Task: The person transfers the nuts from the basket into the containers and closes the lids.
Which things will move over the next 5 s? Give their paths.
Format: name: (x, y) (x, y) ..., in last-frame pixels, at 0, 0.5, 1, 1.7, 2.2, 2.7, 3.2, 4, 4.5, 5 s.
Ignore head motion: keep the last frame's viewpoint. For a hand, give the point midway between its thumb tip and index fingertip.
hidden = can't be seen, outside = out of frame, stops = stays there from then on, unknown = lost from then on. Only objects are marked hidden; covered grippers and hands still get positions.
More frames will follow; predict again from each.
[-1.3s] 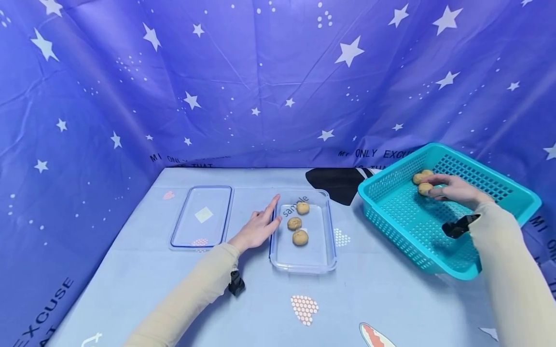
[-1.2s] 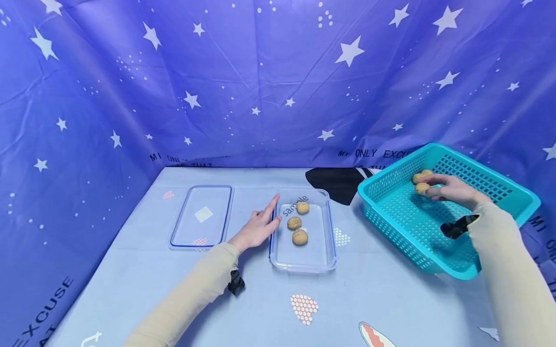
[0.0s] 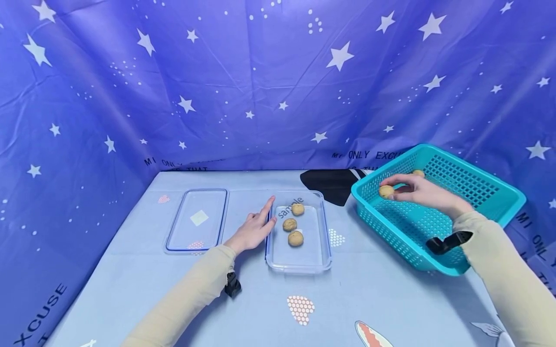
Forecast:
walnut: (387, 192) (363, 198) (335, 208) (311, 210) stops
right hand: (390, 191) (365, 199) (338, 209) (317, 218) (333, 212) (351, 202) (376, 193) (402, 185) (412, 181) (421, 183)

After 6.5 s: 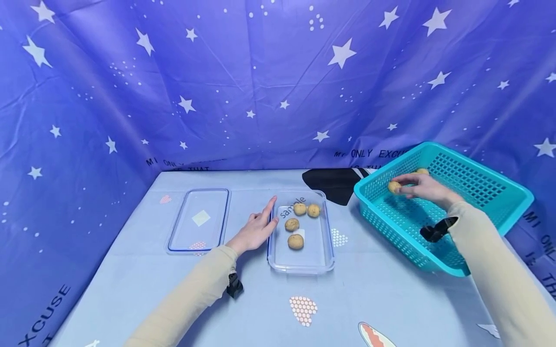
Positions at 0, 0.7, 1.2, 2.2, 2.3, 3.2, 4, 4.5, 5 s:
walnut: (394, 187) (387, 187) (369, 188) (328, 212) (326, 215) (310, 235) stops
right hand: (400, 185) (393, 185) (373, 186) (331, 212) (329, 215) (336, 220) (375, 194) (398, 183) (412, 180)

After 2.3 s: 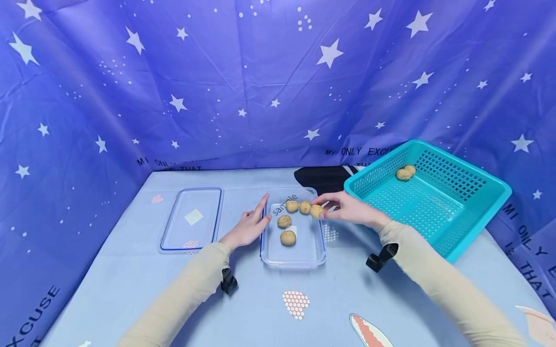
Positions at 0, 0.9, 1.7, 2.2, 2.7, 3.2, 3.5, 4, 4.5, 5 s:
walnut: (317, 211) (302, 231) stops
walnut: (403, 174) (403, 174) (403, 174) (403, 174) (403, 174) (403, 174) (403, 174) (400, 173) (399, 176) (391, 181)
right hand: (320, 211) (326, 216) (363, 190) (386, 179) (399, 176) (408, 172) (410, 172) (407, 172) (404, 177) (397, 181)

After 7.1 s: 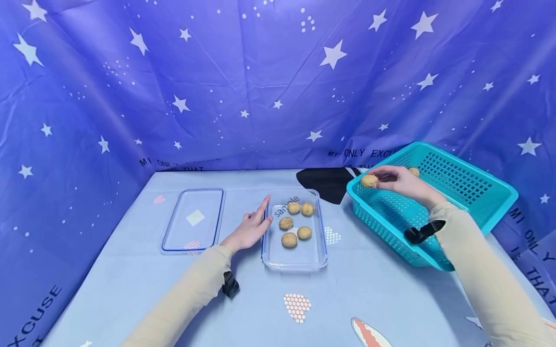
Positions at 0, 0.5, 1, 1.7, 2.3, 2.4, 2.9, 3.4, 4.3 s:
walnut: (369, 180) (358, 185) (344, 201) (318, 234) (308, 257) stops
right hand: (377, 180) (364, 185) (349, 202) (324, 234) (329, 236) (332, 232) (347, 212) (370, 197) (397, 182)

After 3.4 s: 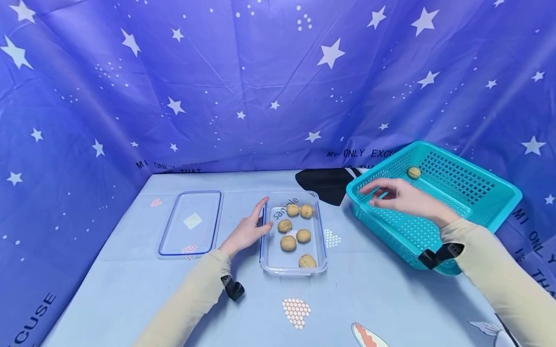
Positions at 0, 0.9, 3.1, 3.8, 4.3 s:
walnut: (414, 173) (414, 173) hidden (389, 193) (372, 203)
right hand: (370, 199) (398, 182) unknown

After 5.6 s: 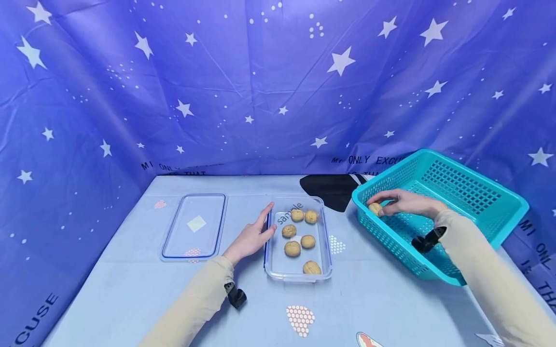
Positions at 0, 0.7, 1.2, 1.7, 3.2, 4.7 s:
walnut: (375, 209) (381, 201) (364, 209) (351, 219) (303, 256) hidden
left hand: (278, 215) (278, 215) (278, 215) (278, 215) (237, 199) (174, 214)
right hand: (379, 209) (385, 200) (367, 208) (354, 219) (297, 220) (227, 202)

